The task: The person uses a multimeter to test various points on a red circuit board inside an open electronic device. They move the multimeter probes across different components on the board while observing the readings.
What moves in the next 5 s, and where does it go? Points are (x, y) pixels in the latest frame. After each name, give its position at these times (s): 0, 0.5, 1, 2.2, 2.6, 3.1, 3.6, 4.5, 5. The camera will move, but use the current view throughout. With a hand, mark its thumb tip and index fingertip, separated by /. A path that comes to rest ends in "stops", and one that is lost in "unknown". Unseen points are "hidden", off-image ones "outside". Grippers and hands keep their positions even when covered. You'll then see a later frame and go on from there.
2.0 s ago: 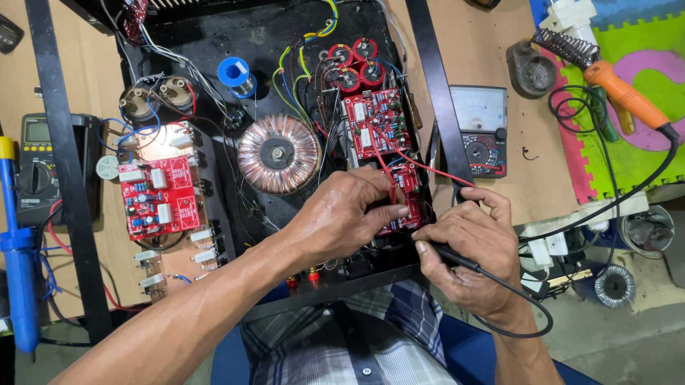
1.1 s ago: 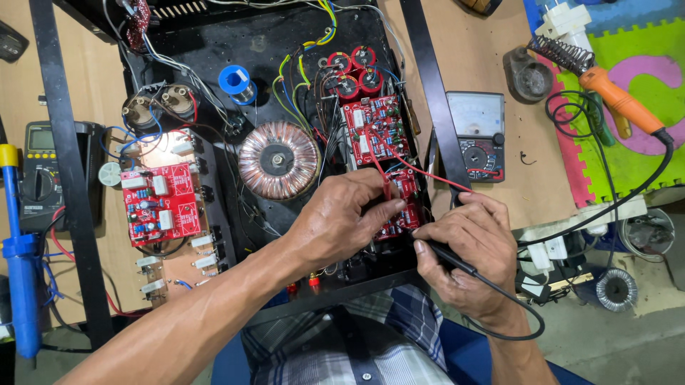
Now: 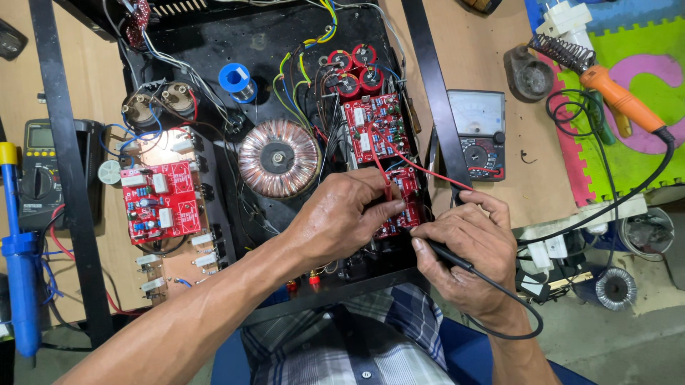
red multimeter probe: (387, 188) (388, 188) (386, 186) (385, 205) (386, 204) (385, 211) (372, 224) (373, 232) (372, 231)
black multimeter probe: (445, 253) (445, 253) (449, 252) (445, 214) (447, 216) (446, 218) stops
left hand: (406, 205)/(392, 212) (404, 205)/(392, 213) (405, 203)/(386, 214) (401, 219)/(415, 204) (400, 219)/(411, 207) (399, 224)/(409, 213) (381, 229)/(394, 219) (377, 230)/(395, 226) (374, 228)/(394, 223)
right hand: (414, 234)/(415, 234) (412, 233)/(414, 234) (414, 236)/(415, 234) (413, 206)/(420, 207) (414, 206)/(419, 209) (413, 208)/(419, 210) (416, 206)/(420, 211) stops

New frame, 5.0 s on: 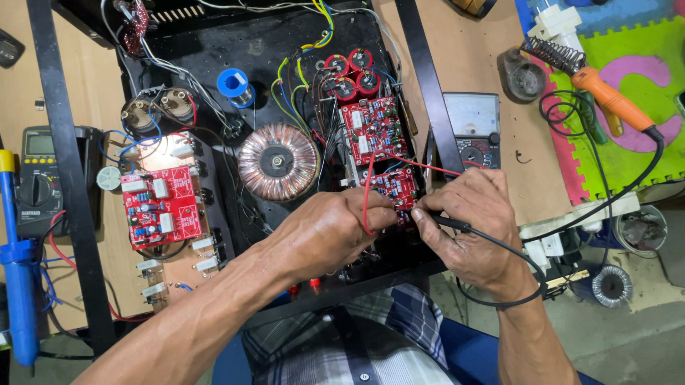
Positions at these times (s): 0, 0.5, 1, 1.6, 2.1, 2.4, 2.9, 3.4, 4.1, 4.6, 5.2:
red multimeter probe: (371, 232) (362, 186) (368, 200) (366, 197) (365, 197) (364, 197) (363, 195) (363, 197) (365, 194) stops
left hand: (373, 229)/(393, 224) (379, 194)/(385, 189) (381, 208)/(388, 199) (381, 206)/(387, 198) (380, 207)/(387, 198) (380, 208)/(387, 197) (379, 205)/(384, 199) (382, 206)/(387, 199) (383, 204)/(389, 194) stops
right hand: (413, 208)/(422, 214) (418, 207)/(419, 207) (408, 205)/(412, 204) (408, 205)/(411, 202) (408, 204)/(411, 203) (410, 203)/(413, 204) stops

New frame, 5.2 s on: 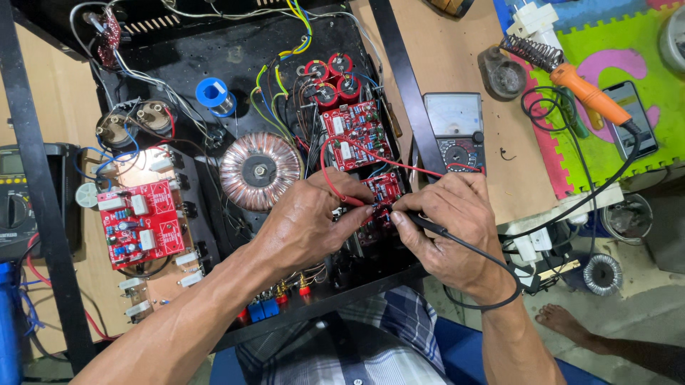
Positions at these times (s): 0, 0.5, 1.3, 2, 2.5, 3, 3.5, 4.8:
red multimeter probe: (352, 201) (352, 201) (353, 201) (349, 192) (355, 197) (352, 193) (333, 171) (354, 189)
black multimeter probe: (424, 222) (423, 222) (424, 222) (435, 219) (428, 219) (429, 220) (439, 220) (429, 211)
left hand: (371, 211)/(374, 197) (372, 211)/(374, 200) (370, 212)/(374, 198) (367, 200)/(370, 188) (372, 203)/(375, 189) (374, 202)/(376, 194) (365, 181)/(366, 178) (374, 194)/(375, 189)

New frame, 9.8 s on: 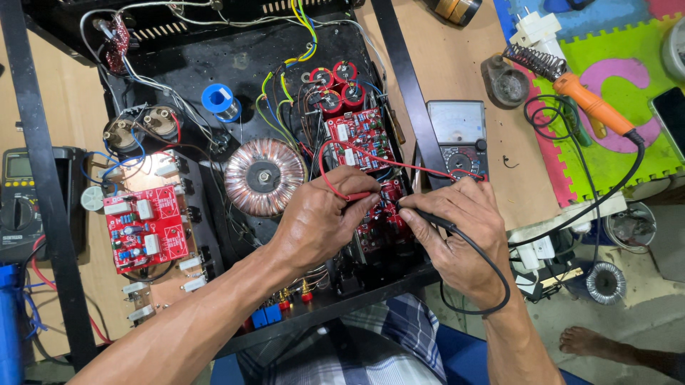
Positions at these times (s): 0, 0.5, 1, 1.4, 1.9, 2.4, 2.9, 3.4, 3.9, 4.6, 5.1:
red multimeter probe: (360, 196) (359, 195) (362, 198) (363, 200) (362, 198) (363, 198) (362, 198) (362, 198) (344, 175) (359, 191) (359, 193)
left hand: (378, 198)/(379, 192) (379, 197)/(379, 190) (383, 200)/(385, 191) (384, 200)/(387, 192) (382, 199)/(384, 191) (382, 199)/(385, 191) (381, 199)/(384, 193) (381, 199)/(383, 193) (368, 182)/(364, 181) (374, 202)/(373, 192) (375, 202)/(375, 195)

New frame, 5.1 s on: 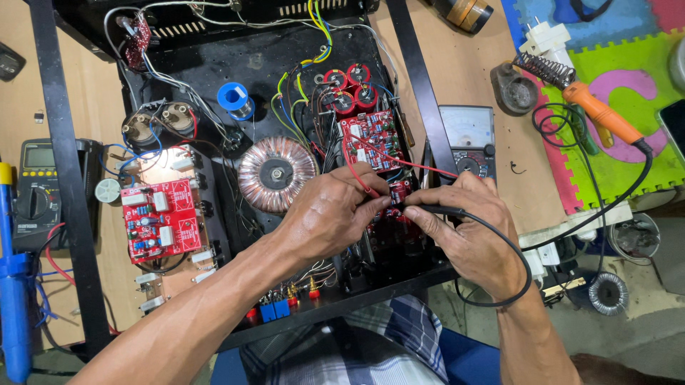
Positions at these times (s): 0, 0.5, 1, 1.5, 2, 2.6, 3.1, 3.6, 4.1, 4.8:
red multimeter probe: (371, 191) (372, 189) (373, 188) (373, 187) (372, 187) (343, 147) (306, 126) (317, 140) (352, 142) (361, 155)
black multimeter probe: (439, 210) (437, 206) (437, 207) (437, 205) (435, 205) (467, 205) (491, 120) (448, 173) (432, 190) (428, 187)
left hand: (387, 202)/(387, 195) (386, 200)/(383, 196) (385, 199)/(384, 194) (385, 199)/(380, 199) (387, 199)/(376, 204) (368, 159)/(363, 164) (315, 128)/(320, 118) (346, 153)/(345, 140) (378, 150)/(380, 139) (382, 159)/(387, 152)
right hand: (408, 213)/(408, 203) (406, 211)/(407, 200) (408, 211)/(409, 201) (407, 211)/(408, 200) (406, 211)/(407, 200) (431, 200)/(423, 188) (528, 63)/(471, 108) (409, 156)/(406, 145) (401, 172)/(408, 166) (401, 176)/(405, 174)

